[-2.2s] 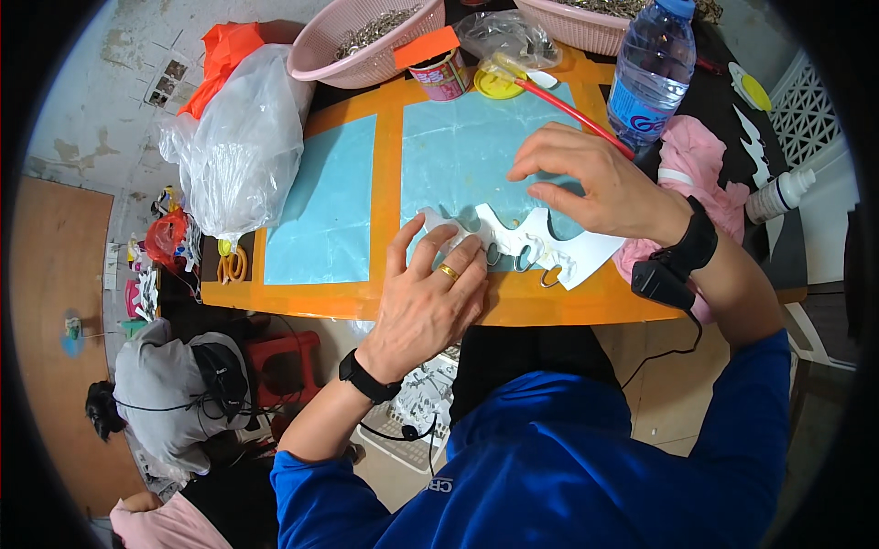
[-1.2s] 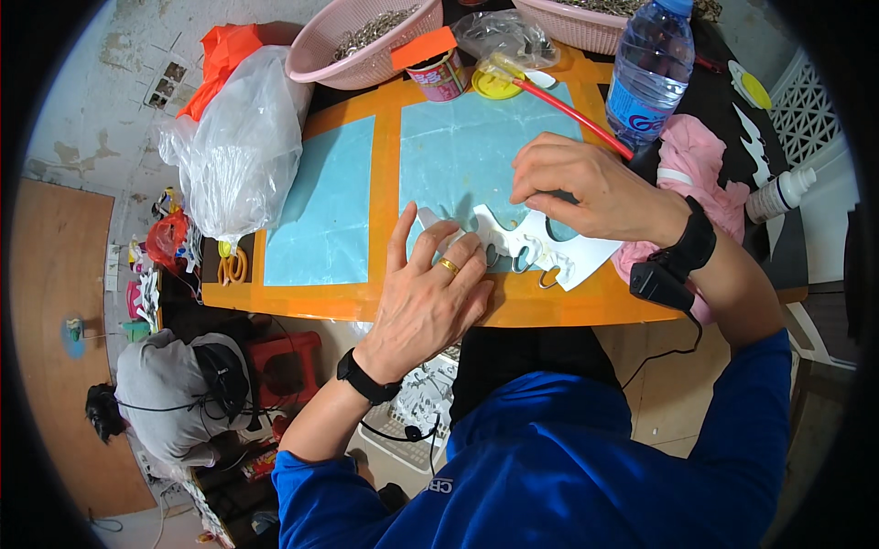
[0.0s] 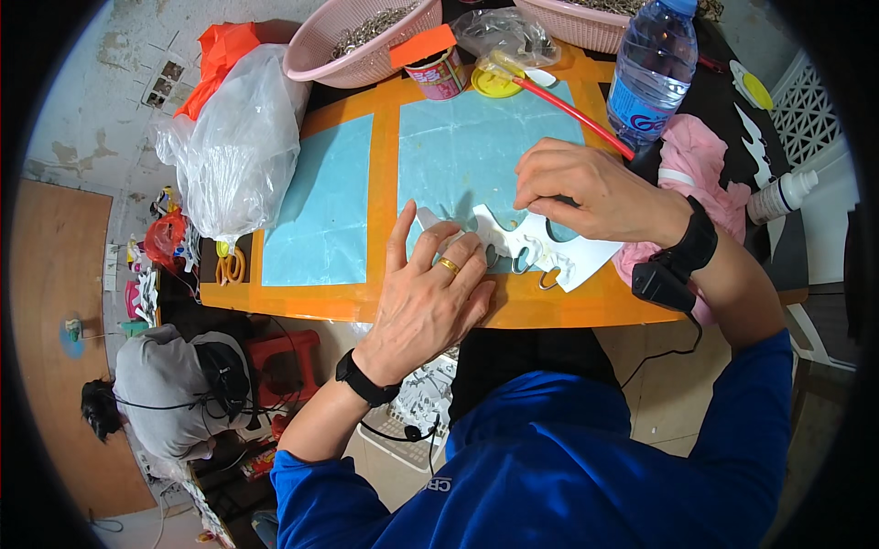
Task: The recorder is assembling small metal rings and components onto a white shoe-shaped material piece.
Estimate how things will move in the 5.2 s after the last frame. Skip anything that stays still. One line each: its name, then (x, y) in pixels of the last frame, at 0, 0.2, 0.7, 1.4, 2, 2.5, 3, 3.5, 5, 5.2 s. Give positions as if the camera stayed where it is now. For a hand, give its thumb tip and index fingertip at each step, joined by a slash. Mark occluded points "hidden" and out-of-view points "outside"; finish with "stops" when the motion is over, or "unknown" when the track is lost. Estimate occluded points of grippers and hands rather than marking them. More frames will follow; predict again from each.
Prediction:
white shoe-upper piece with metal rings: (521, 243) (521, 243) (521, 243) (521, 243) (521, 243) (521, 243) (521, 243) (521, 243) (523, 222) (520, 217)
right hand: (537, 205)/(530, 204) (537, 205)/(530, 204) (538, 206)/(531, 205) (535, 210)/(525, 205) (515, 243)/(494, 240) (532, 223)/(495, 239) (530, 232)/(481, 242) (535, 183)/(506, 189) (586, 276)/(583, 239) (577, 273)/(575, 235)

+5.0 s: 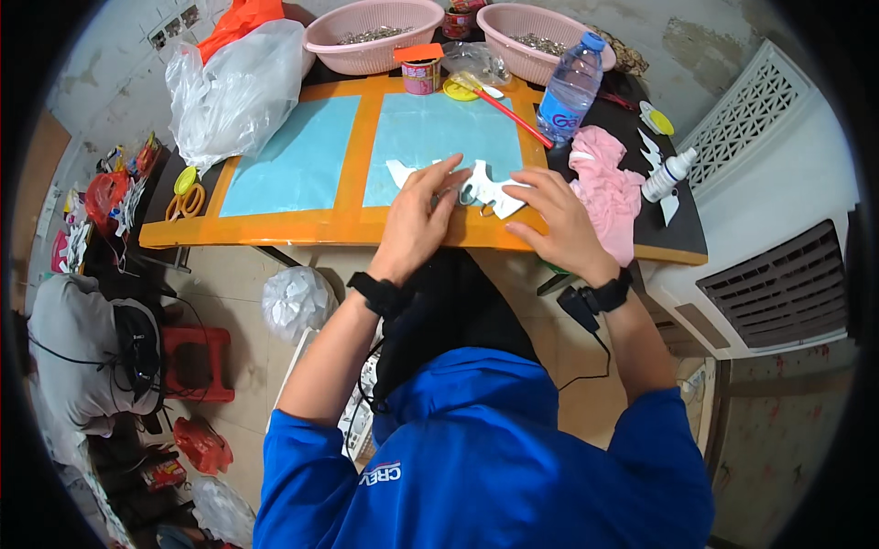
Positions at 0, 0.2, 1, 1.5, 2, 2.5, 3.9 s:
white shoe-upper piece with metal rings: (467, 181) (464, 180) (463, 185) (461, 184) (456, 190) (464, 192) (472, 160)
left hand: (449, 195)/(458, 156) (443, 191)/(456, 156) (401, 186)/(412, 167) (383, 187)/(389, 164) (404, 197)/(410, 163) (423, 192)/(429, 176) (450, 143)/(449, 122)
right hand: (514, 222)/(513, 192) (506, 222)/(506, 191) (519, 219)/(517, 190) (521, 221)/(517, 202) (511, 212)/(497, 196) (450, 179)/(434, 140) (458, 138)/(464, 144)

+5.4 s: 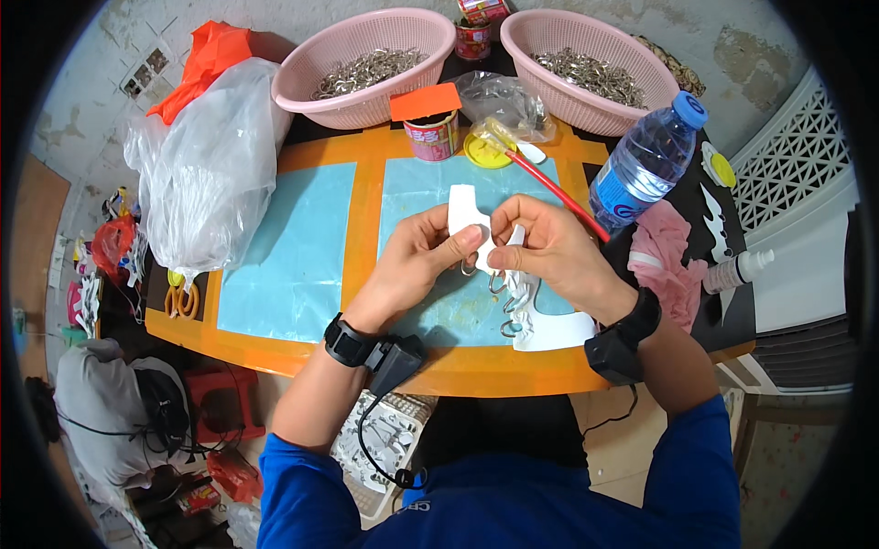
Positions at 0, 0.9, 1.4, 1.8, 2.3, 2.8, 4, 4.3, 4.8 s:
white shoe-upper piece with metal rings: (514, 277) (505, 266) (518, 272) (520, 237) (499, 247) (479, 227) (473, 227) (471, 220) (475, 219)
left hand: (480, 228)/(488, 235) (431, 195)/(475, 212) (459, 290)/(490, 236) (476, 280)/(498, 235) (484, 240)/(493, 241) (478, 224)/(488, 237) (467, 225)/(463, 214) (481, 236)/(463, 212) (474, 246)/(456, 207)
right hand: (487, 257)/(486, 235) (492, 245)/(485, 232) (500, 253)/(495, 236) (506, 226)/(507, 211) (515, 197)/(511, 190) (512, 256)/(509, 246) (518, 273)/(500, 251) (517, 273)/(497, 247) (522, 216)/(514, 178)

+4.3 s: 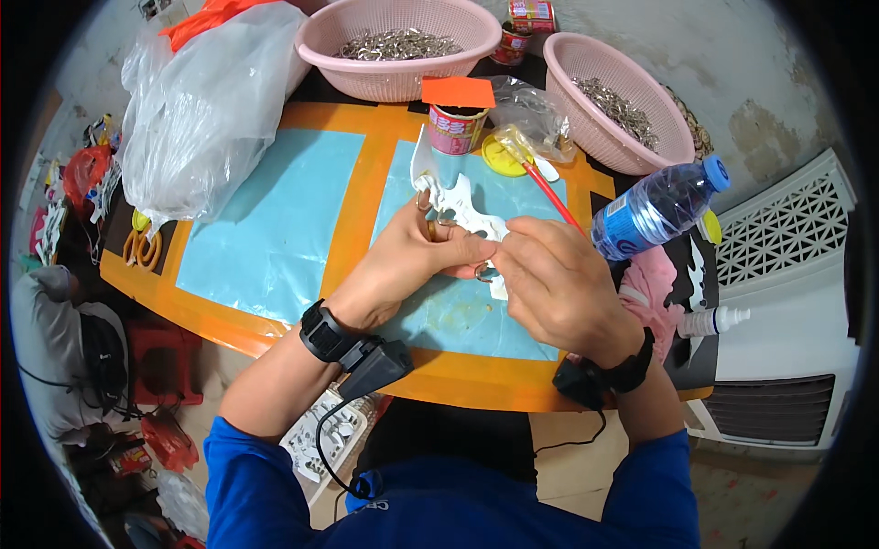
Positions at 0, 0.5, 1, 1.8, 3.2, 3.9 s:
white shoe-upper piece with metal rings: (481, 222) (483, 223) (497, 237) (516, 226) (505, 233) (506, 246)
left hand: (491, 241)/(469, 212) (479, 250)/(463, 206) (493, 263)/(472, 208) (493, 246)/(493, 222) (500, 251)/(498, 241) (501, 268)/(496, 257)
right hand: (515, 286)/(506, 256) (536, 231)/(532, 191) (499, 256)/(522, 181) (525, 239)/(525, 189) (543, 226)/(581, 199) (516, 256)/(541, 229)

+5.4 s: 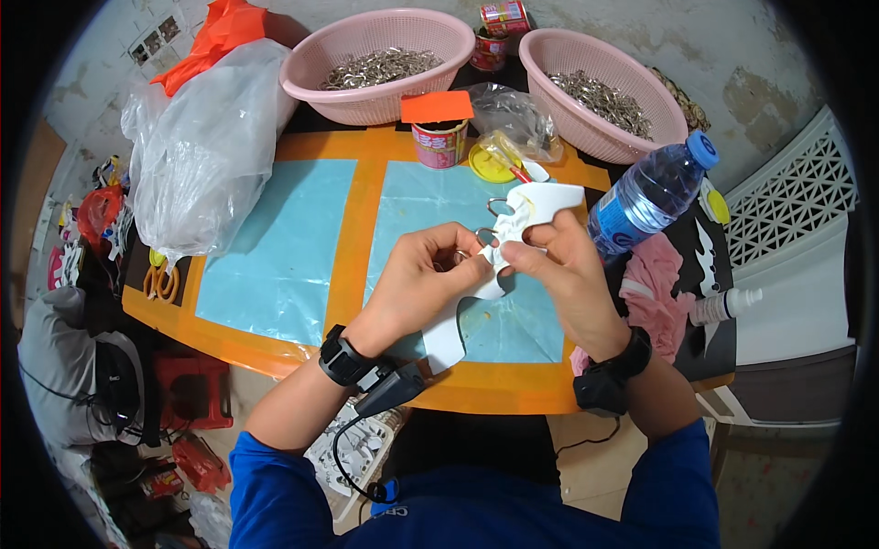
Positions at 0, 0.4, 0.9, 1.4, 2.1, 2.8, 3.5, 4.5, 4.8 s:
white shoe-upper piece with metal rings: (494, 258) (498, 275) (493, 277) (488, 256) (486, 269) (477, 272) (476, 254) (495, 264) (492, 263)
left hand: (483, 264)/(480, 265) (491, 275)/(487, 277) (487, 271)/(483, 281) (475, 250)/(476, 261) (480, 259)/(482, 262) (468, 252)/(475, 268) (467, 252)/(467, 259) (486, 270)/(482, 270) (492, 283)/(480, 274)
right hand: (507, 245)/(511, 205) (500, 263)/(506, 222) (499, 263)/(498, 227) (524, 250)/(530, 240) (509, 264)/(509, 254) (496, 282)/(491, 268) (514, 253)/(528, 210) (509, 242)/(494, 255) (498, 251)/(484, 267)

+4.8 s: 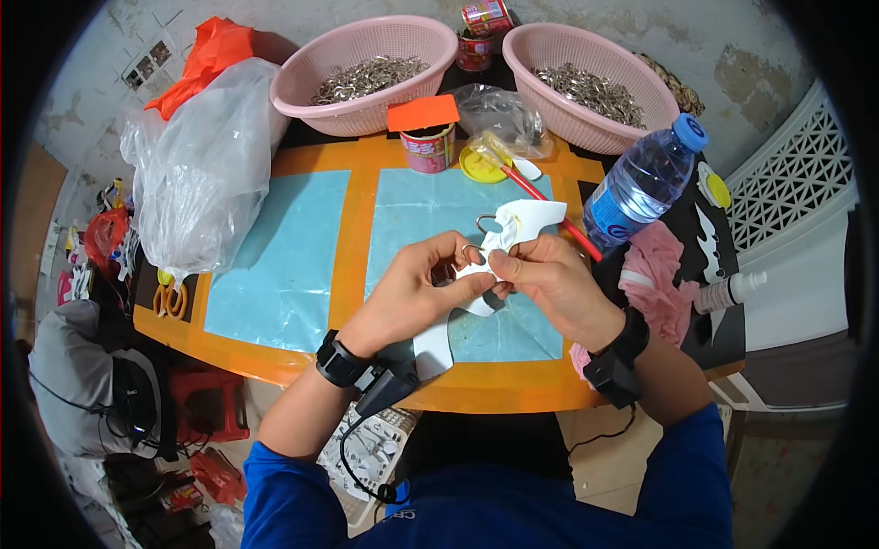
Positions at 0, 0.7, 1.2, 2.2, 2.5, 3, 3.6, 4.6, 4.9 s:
white shoe-upper piece with metal rings: (486, 264) (489, 260) (477, 264) (503, 236) (502, 243) (497, 252) (496, 255) (498, 245) (479, 244)
left hand: (487, 283)/(476, 275) (488, 280)/(472, 255) (474, 252)/(473, 256) (467, 266)/(475, 248) (469, 284)/(475, 247) (478, 274)/(475, 282) (482, 293)/(484, 285) (476, 277)/(479, 271) (466, 262)/(466, 260)
right hand: (490, 251)/(479, 268) (500, 239)/(495, 250) (485, 253)/(484, 261) (519, 204)/(514, 214) (516, 211)/(518, 224) (501, 233)/(506, 246) (493, 266)/(494, 223) (505, 235)/(504, 203) (511, 222)/(531, 187)

